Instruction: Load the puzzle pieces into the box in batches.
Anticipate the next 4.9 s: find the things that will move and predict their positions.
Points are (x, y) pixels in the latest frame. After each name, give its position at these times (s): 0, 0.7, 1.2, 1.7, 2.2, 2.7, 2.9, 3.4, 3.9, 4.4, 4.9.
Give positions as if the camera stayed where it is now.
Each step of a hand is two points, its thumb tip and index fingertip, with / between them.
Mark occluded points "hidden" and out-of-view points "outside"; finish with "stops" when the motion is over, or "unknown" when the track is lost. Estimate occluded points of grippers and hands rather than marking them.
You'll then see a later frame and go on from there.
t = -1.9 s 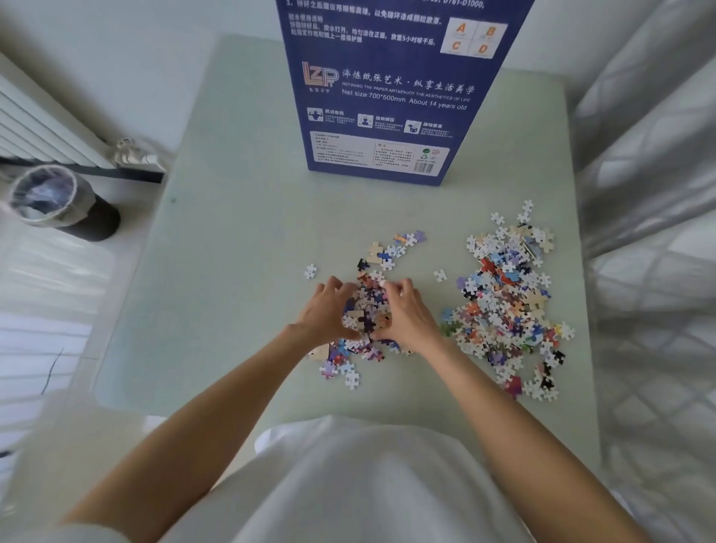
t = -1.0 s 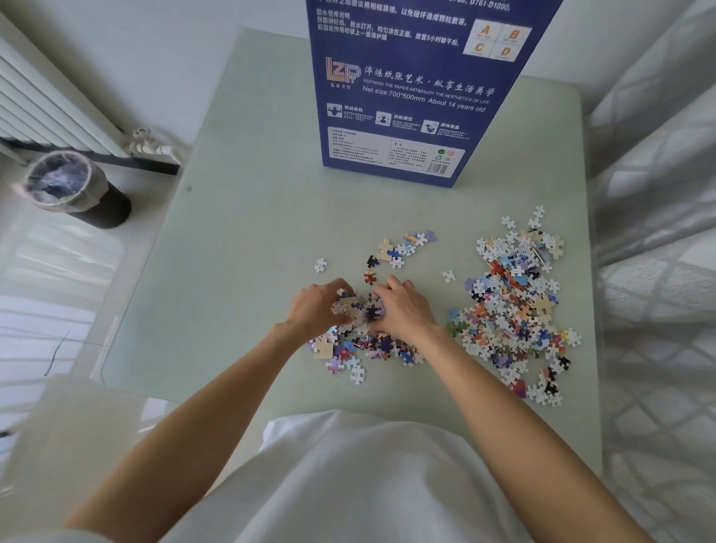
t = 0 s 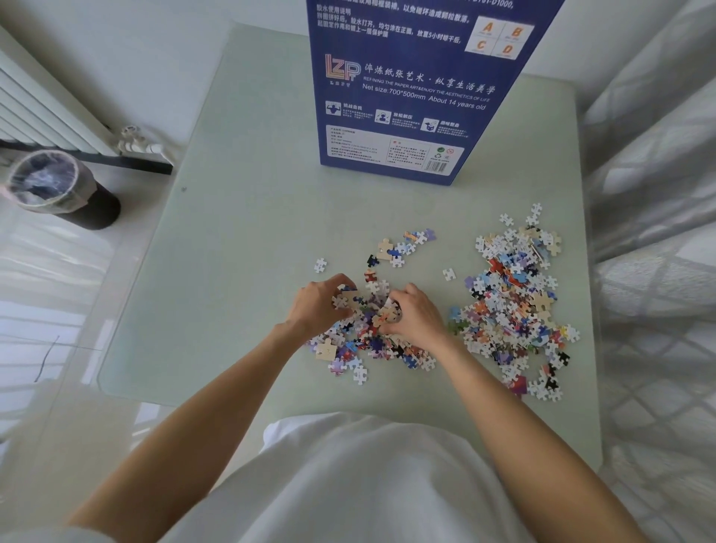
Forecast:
pile of puzzle pieces: (365, 341) (365, 341) (365, 341) (365, 341) (365, 341) (365, 341) (365, 341) (355, 331) (351, 326) (345, 327) (350, 333)
handful of puzzle pieces: (345, 298) (352, 209) outside outside hidden hidden hidden hidden hidden hidden hidden
handful of puzzle pieces: (387, 311) (429, 238) outside outside hidden hidden hidden hidden hidden hidden hidden
left hand: (352, 310)/(352, 286) (366, 218)/(363, 189) outside outside outside (376, 75)/(380, 67) (329, 218)/(334, 197) (338, 349)/(336, 282) (327, 342)/(323, 294) (349, 356)/(335, 297) (345, 336)/(340, 303)
right hand: (376, 325)/(388, 296) (427, 250)/(434, 219) outside outside outside (437, 151)/(432, 144) (419, 235)/(420, 214) (368, 329)/(364, 296) (383, 343)/(379, 307) (359, 346)/(343, 278) (362, 338)/(360, 300)

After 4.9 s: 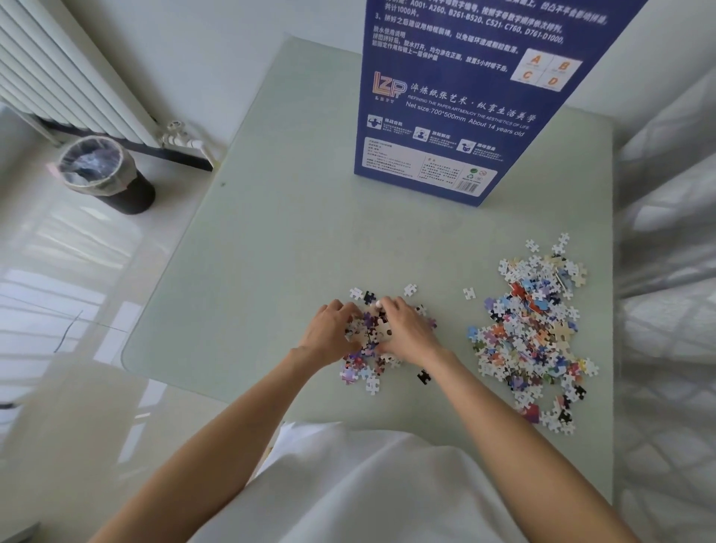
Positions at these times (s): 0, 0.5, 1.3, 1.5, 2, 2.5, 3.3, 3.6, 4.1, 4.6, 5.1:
pile of puzzle pieces: (368, 339) (376, 342) (376, 342) (376, 342) (376, 342) (376, 342) (376, 342) (376, 342) (419, 352) (450, 347) (450, 351)
large pile of puzzle pieces: (535, 330) (535, 330) (535, 330) (535, 330) (535, 330) (535, 330) (535, 330) (535, 330) (535, 324) (543, 296) (543, 296)
handful of puzzle pieces: (354, 327) (352, 317) (363, 261) (388, 194) outside outside hidden hidden hidden hidden hidden
handful of puzzle pieces: (380, 322) (387, 317) (440, 270) (534, 110) outside hidden hidden hidden hidden hidden hidden
left hand: (360, 342)/(358, 309) (353, 320)/(359, 309) (370, 269)/(373, 259) (400, 206)/(402, 192) outside outside outside (407, 247)/(414, 231) (389, 344)/(379, 304) (397, 345)/(397, 304) (388, 342)/(391, 308)
right hand: (376, 346)/(378, 309) (381, 326)/(382, 302) (441, 277)/(438, 254) (518, 124)/(529, 84) outside outside (524, 110)/(521, 97) (494, 320)/(497, 303) (531, 379)/(555, 373) (442, 343)/(442, 326) (485, 389)/(493, 371)

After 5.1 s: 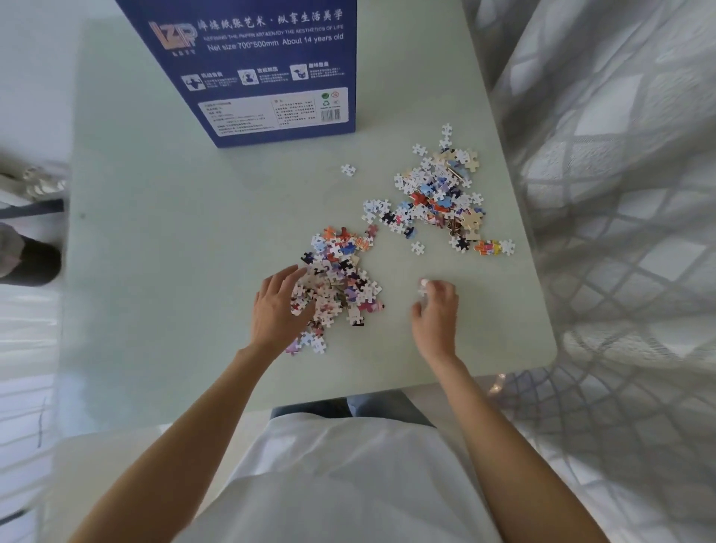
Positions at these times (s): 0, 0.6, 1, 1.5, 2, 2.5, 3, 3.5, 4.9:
pile of puzzle pieces: (333, 286) (305, 293) (292, 298) (275, 302) stops
handful of puzzle pieces: hidden hidden (311, 286) (304, 285) (307, 286) (287, 282) (259, 248) outside hidden
handful of puzzle pieces: hidden hidden (334, 276) (335, 271) (332, 269) (357, 257) (349, 220) outside hidden
left hand: (314, 299)/(304, 267) (323, 303)/(303, 269) (327, 303)/(304, 266) (313, 295)/(303, 270) (318, 298)/(305, 267) (300, 288)/(295, 278) (272, 254)/(271, 248) outside outside
right hand: (419, 302)/(421, 284) (337, 299)/(319, 244) (333, 286)/(326, 254) (329, 290)/(325, 255) (322, 280)/(327, 264) (345, 257)/(347, 242) (336, 215)/(339, 202) outside outside

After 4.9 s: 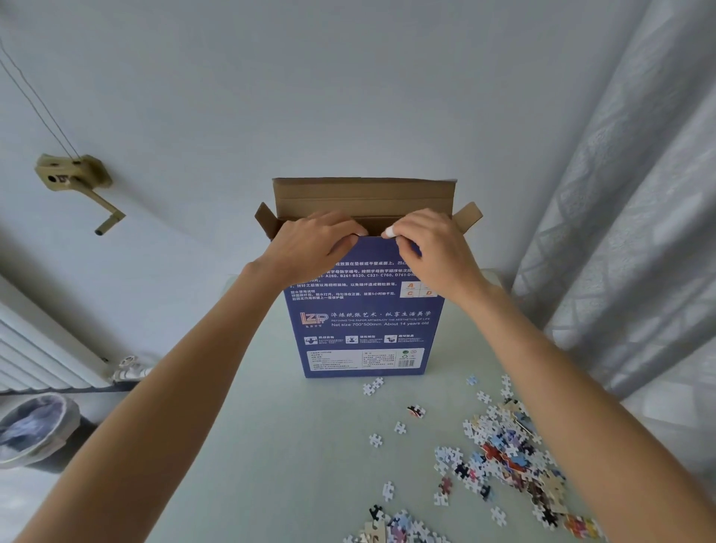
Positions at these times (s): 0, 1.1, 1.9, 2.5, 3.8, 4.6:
pile of puzzle pieces: (394, 530) (394, 530) (394, 530) (394, 530) outside outside
large pile of puzzle pieces: (510, 459) (503, 445) (505, 469) (524, 487) hidden hidden
left hand: (357, 232)/(368, 227) (390, 421)/(380, 388) (413, 441)/(404, 413) (419, 447)/(416, 413) outside/(383, 499) (403, 534)/(388, 501)
right hand: (402, 235)/(390, 235) (500, 443)/(502, 416) (431, 455)/(428, 422) (530, 447)/(538, 426) outside/(438, 501) outside/(421, 508)

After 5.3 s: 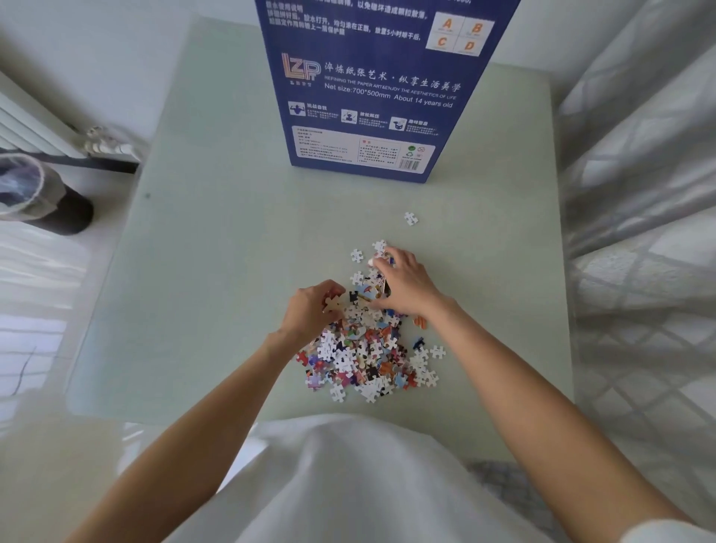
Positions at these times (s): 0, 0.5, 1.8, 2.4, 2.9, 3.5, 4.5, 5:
pile of puzzle pieces: (364, 347) (364, 347) (364, 347) (364, 347) (364, 347) (364, 347) (369, 354) (365, 362)
handful of puzzle pieces: (335, 303) (330, 305) outside hidden hidden hidden hidden hidden
handful of puzzle pieces: (375, 286) (364, 300) outside outside hidden hidden hidden hidden
left hand: (339, 312)/(341, 289) (336, 313)/(334, 289) outside outside outside (355, 246)/(356, 221) (363, 334)/(365, 293) (362, 354)/(362, 293)
right hand: (367, 306)/(373, 260) (358, 314)/(372, 282) outside outside outside (398, 241)/(410, 213) (368, 343)/(381, 293) (357, 345)/(381, 300)

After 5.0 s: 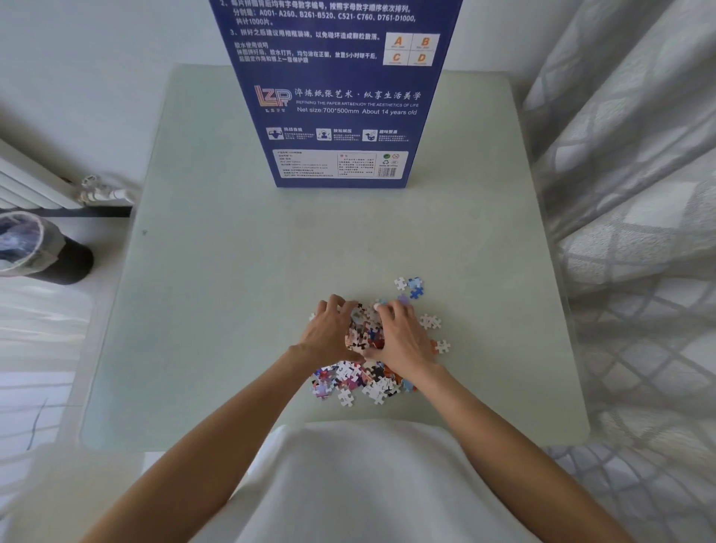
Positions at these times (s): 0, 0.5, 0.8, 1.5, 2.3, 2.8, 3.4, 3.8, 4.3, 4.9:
pile of puzzle pieces: (365, 358) (361, 360) (361, 360) (361, 360) (361, 360) (361, 360) (361, 360) (370, 375) (373, 385) (354, 368)
handful of puzzle pieces: hidden (355, 316) (345, 314) (330, 288) outside hidden hidden hidden hidden hidden
handful of puzzle pieces: hidden (376, 325) (370, 325) (393, 305) outside hidden hidden hidden hidden hidden
left hand: (365, 356)/(358, 298) (363, 327)/(357, 301) (346, 317)/(347, 304) (336, 296)/(321, 304) outside outside (323, 166)/(327, 165) (353, 336)/(341, 283) (358, 377)/(354, 313) (343, 344)/(342, 319)
right hand: (359, 348)/(377, 302) (370, 341)/(373, 301) (357, 338)/(372, 298) (388, 314)/(388, 291) outside outside (404, 214)/(396, 199) (382, 326)/(387, 297) (375, 371)/(384, 319) (362, 344)/(373, 311)

